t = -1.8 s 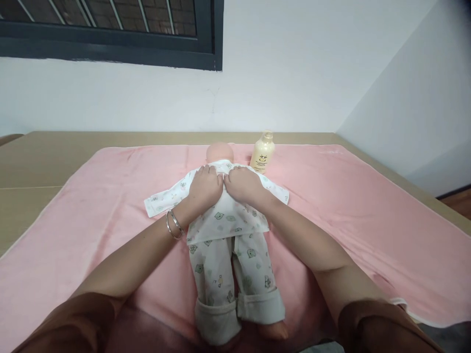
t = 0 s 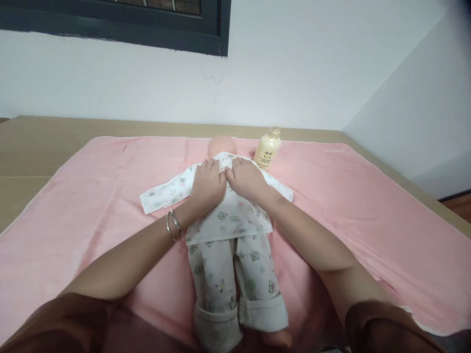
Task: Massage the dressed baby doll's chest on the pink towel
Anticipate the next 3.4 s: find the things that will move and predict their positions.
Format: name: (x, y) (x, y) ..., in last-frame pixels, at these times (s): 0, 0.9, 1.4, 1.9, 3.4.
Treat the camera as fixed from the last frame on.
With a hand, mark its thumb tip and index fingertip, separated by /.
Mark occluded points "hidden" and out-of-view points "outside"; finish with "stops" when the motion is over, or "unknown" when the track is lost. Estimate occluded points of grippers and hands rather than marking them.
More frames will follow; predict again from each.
right hand: (228, 169)/(232, 167) (227, 169)/(230, 164) (225, 172)/(226, 164) (224, 169)/(225, 164) (222, 167)/(219, 154)

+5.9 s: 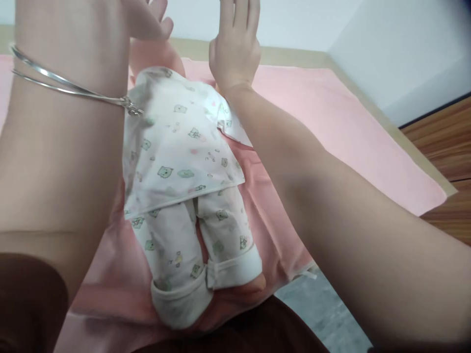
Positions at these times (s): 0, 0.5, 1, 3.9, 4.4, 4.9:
right hand: (232, 39)/outside (235, 31)/(221, 5) (232, 38)/(220, 11) unknown

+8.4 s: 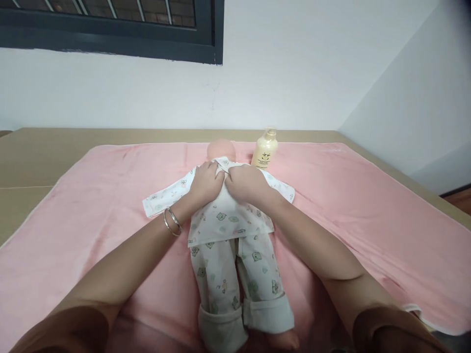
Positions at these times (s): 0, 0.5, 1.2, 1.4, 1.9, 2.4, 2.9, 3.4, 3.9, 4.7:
left hand: (220, 172)/(221, 171) (223, 177)/(222, 174) (221, 174)/(223, 172) (218, 167)/(220, 172) (216, 171)/(221, 175) (216, 170)/(220, 165) (217, 170)/(219, 163) stops
right hand: (231, 177)/(231, 184) (229, 167)/(231, 169) (228, 166)/(229, 165) (226, 172)/(227, 170) (224, 173)/(225, 164) (223, 170)/(227, 159) stops

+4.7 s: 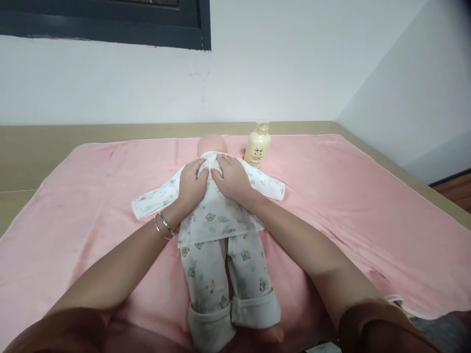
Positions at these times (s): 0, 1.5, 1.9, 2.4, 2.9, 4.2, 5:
right hand: (214, 169)/(216, 158) (214, 170)/(215, 158) (214, 169)/(214, 159) (215, 169)/(214, 163) (215, 170)/(214, 161) (216, 172)/(212, 167) (215, 172)/(213, 163)

